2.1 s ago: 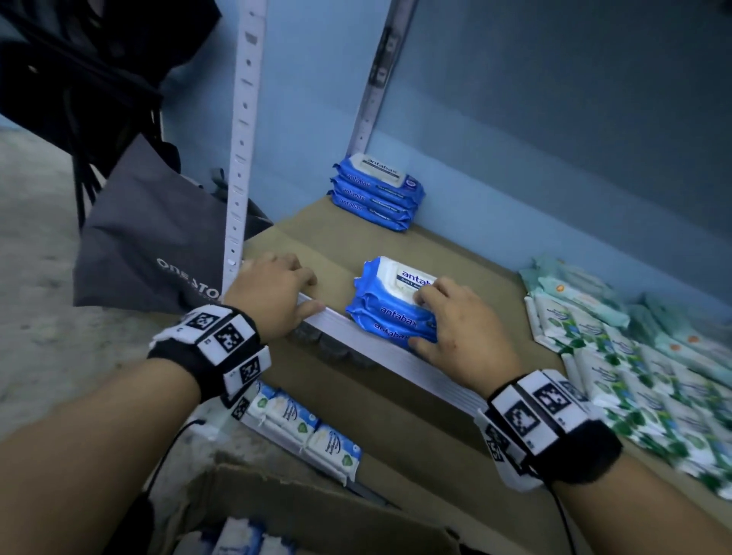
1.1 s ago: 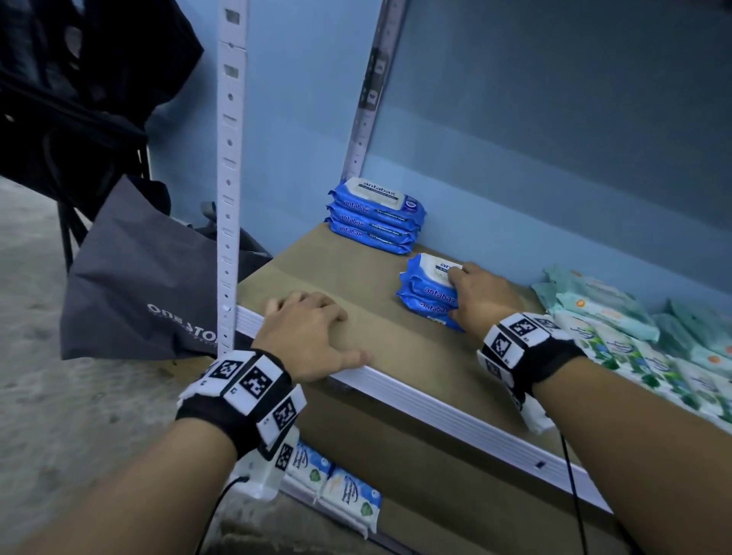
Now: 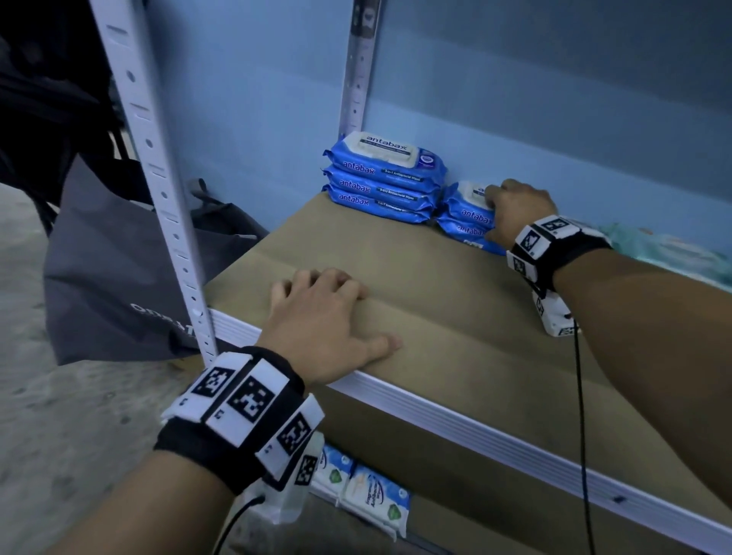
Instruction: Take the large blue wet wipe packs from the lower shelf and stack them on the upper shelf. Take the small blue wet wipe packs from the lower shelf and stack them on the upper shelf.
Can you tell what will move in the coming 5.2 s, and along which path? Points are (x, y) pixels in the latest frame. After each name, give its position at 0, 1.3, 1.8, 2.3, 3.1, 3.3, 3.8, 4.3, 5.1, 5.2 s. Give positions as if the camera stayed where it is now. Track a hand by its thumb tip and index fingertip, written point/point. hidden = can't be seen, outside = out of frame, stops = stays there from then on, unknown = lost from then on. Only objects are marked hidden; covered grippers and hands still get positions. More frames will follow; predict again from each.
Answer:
stack of two large blue wet wipe packs: (474, 214) (495, 220) stops
pair of small blue-white wipe packs: (331, 473) (331, 473) (331, 473) (331, 473) (331, 480) (337, 478) (341, 482) (370, 489) (441, 354) (442, 356)
pair of small blue-white wipe packs: (377, 500) (377, 500) (377, 500) (377, 500) (379, 514) (395, 510) (416, 511) (511, 519) (553, 378) (552, 378)
left hand: (404, 332)/(372, 291) (344, 476)/(323, 441) (343, 550)/(337, 502) (334, 472)/(333, 449) (321, 479)/(320, 454) (329, 478)/(326, 454) (334, 490)/(326, 458) (383, 479)/(349, 432) (446, 338)/(410, 321) (460, 344)/(407, 313)
right hand: (494, 233)/(494, 210) (439, 464)/(421, 421) outside/(425, 554) (390, 500)/(403, 488) (386, 534)/(396, 512) (401, 530)/(419, 512) (420, 529)/(454, 521) (516, 546)/(534, 517) (565, 368)/(566, 371) (565, 368)/(564, 369)

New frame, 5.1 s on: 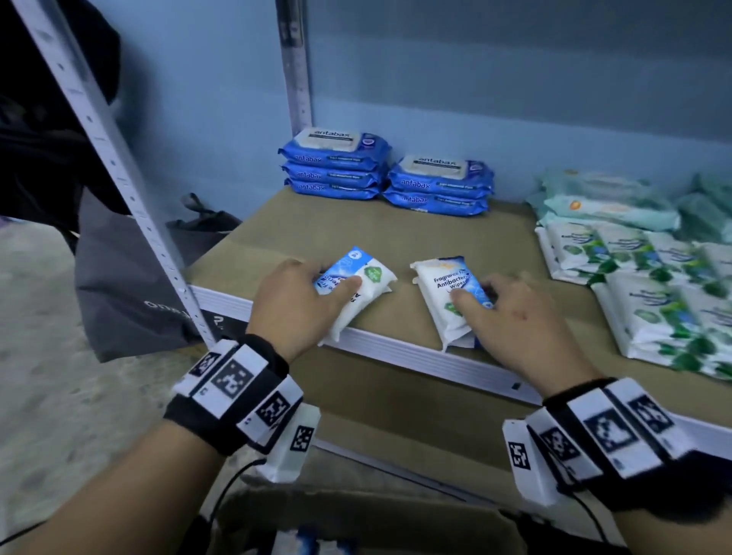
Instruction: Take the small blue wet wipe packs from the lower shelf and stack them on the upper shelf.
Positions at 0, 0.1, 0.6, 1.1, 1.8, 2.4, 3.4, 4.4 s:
pair of small blue-white wipe packs: (353, 288) (354, 289) (344, 289) (332, 282) (372, 294) (380, 295) (351, 283) (279, 234)
pair of small blue-white wipe packs: (453, 299) (452, 299) (452, 300) (452, 300) (449, 304) (436, 296) (396, 290) (302, 241)
left hand: (358, 276)/(340, 272) (366, 279)/(337, 266) (338, 324)/(311, 254) (289, 274)/(275, 261) (369, 282)/(362, 263) (390, 303)/(367, 282) (353, 324)/(359, 285) (259, 254)/(271, 241)
right hand: (458, 288)/(470, 294) (458, 288)/(469, 292) (458, 287)/(468, 283) (458, 286)/(464, 287) (452, 299)/(459, 294) (442, 290)/(435, 286) (393, 334)/(391, 290) (303, 266)/(302, 244)

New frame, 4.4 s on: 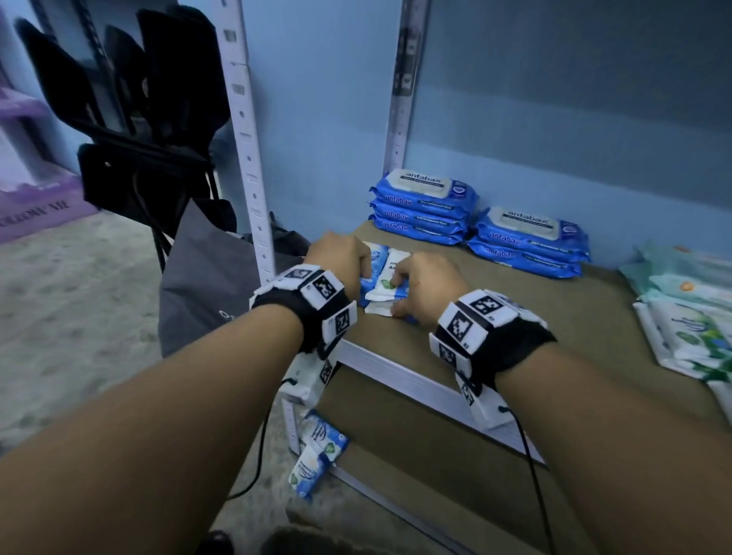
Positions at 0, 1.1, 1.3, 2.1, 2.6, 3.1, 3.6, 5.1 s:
pair of small blue-white wipe packs: (371, 272) (386, 228) (383, 227) (370, 233) stops
pair of small blue-white wipe packs: (392, 283) (400, 246) stops
small blue-white wipe pack: (308, 470) (308, 470) (308, 470) (308, 470) (308, 470) (308, 470) (305, 471) (423, 528)
small blue-white wipe pack: (325, 438) (325, 438) (325, 438) (325, 438) (325, 438) (325, 438) (315, 431) (475, 435)
left hand: (352, 291)/(367, 281) (376, 234)/(379, 227) (373, 248)/(387, 224) (296, 427)/(297, 392) (286, 545)/(286, 501) outside/(280, 537) outside/(279, 540) (430, 503)/(421, 495)
right hand: (393, 310)/(393, 287) (400, 268)/(408, 249) (398, 273)/(409, 232) (358, 438)/(373, 408) (344, 496)/(355, 475) (330, 473)/(345, 458) (307, 468)/(330, 420) (438, 505)/(481, 439)

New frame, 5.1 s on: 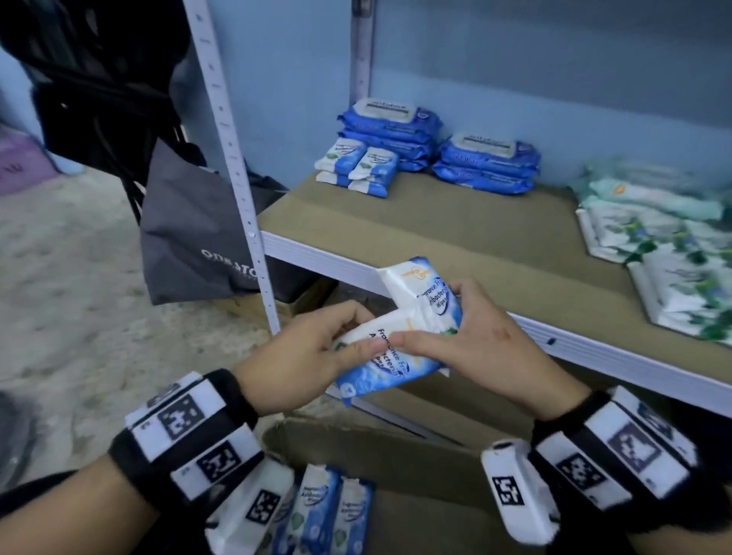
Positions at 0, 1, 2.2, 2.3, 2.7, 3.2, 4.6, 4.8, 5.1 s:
small blue-white wipe pack: (383, 357) (408, 248) (462, 252) (461, 252) (452, 246) (421, 209) (411, 176) stops
small blue-white wipe pack: (426, 295) (514, 270) (457, 270) (456, 271) (448, 264) (419, 224) (407, 195) stops
left hand: (387, 337)/(383, 340) (387, 234)/(382, 235) (369, 257)/(375, 239) (365, 256)/(367, 242) (360, 257)/(352, 245) (359, 254)/(351, 242) (358, 253)/(349, 238) (369, 273)/(366, 244) (358, 335)/(354, 297)
right hand: (393, 336)/(430, 299) (513, 274)/(527, 254) (457, 268)/(466, 241) (457, 279)/(461, 248) (452, 279)/(453, 255) (424, 236)/(422, 214) (422, 202)/(417, 169) (428, 239)/(419, 190) (433, 317)/(430, 271)

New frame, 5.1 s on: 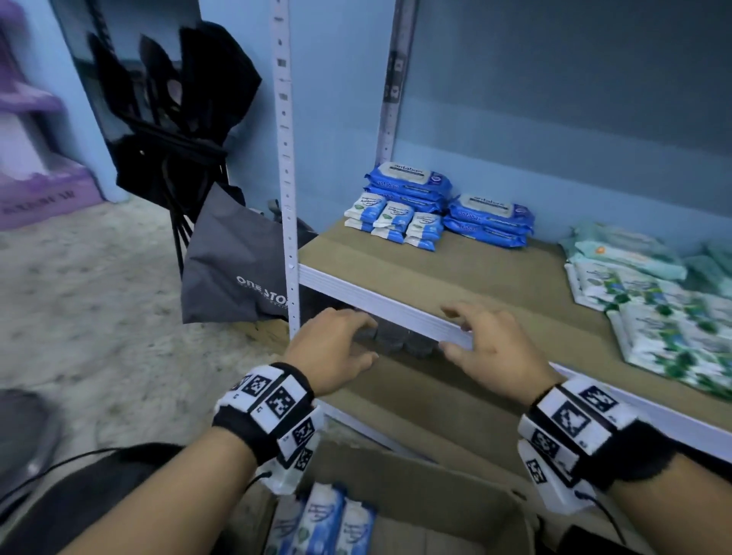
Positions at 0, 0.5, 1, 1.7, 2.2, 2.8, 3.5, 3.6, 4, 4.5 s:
pair of small blue-white wipe packs: (319, 518) (319, 518) (319, 518) (324, 525) (322, 528) (352, 499) (453, 334) (471, 312) (492, 301) (499, 303)
pair of small blue-white wipe packs: (355, 530) (355, 530) (355, 530) (357, 536) (361, 535) (404, 518) (543, 341) (557, 326) (571, 321) (550, 314)
left hand: (380, 351)/(377, 321) (355, 503)/(346, 477) (326, 526)/(311, 513) (329, 526)/(311, 519) (326, 524)/(312, 535) (356, 491)/(344, 504) (452, 330)/(439, 327) (477, 308)/(458, 302) (506, 285)/(478, 290) (500, 289)/(478, 308)
right hand: (442, 340)/(440, 303) (406, 528)/(402, 498) outside outside/(349, 547) (355, 549)/(361, 542) (398, 524)/(407, 523) (546, 334)/(539, 328) (562, 316)/(560, 311) (565, 308)/(579, 324) (546, 303)/(556, 300)

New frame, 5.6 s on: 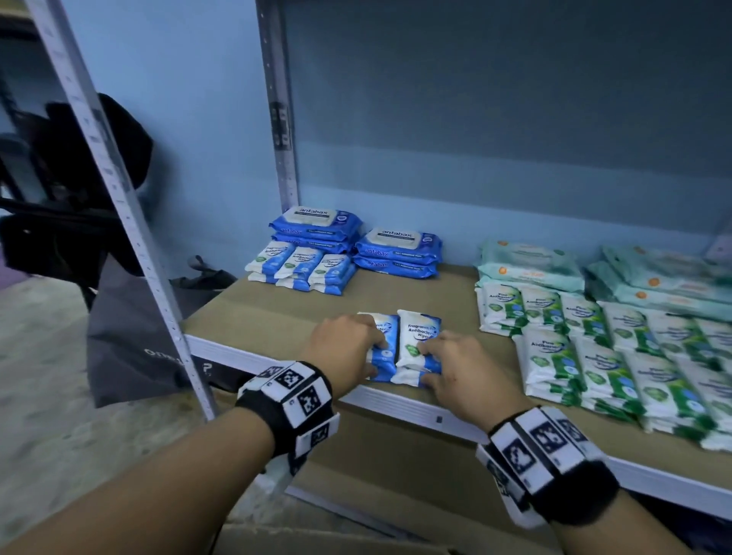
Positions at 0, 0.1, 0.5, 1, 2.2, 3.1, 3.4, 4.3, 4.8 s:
pair of small blue-white wipe packs: (381, 344) (377, 337) (370, 309) (372, 286) (361, 281) (361, 281) hidden hidden hidden
pair of small blue-white wipe packs: (416, 347) (410, 339) (392, 313) (386, 293) (393, 286) (393, 286) hidden hidden hidden
left hand: (382, 365)/(388, 340) (372, 353)/(379, 331) (349, 311)/(362, 305) (355, 287)/(361, 283) (286, 386)/(295, 357) outside outside outside outside
right hand: (418, 377)/(417, 355) (416, 365)/(414, 352) (400, 322)/(397, 317) (394, 301)/(394, 297) (336, 399)/(337, 387) outside outside outside outside

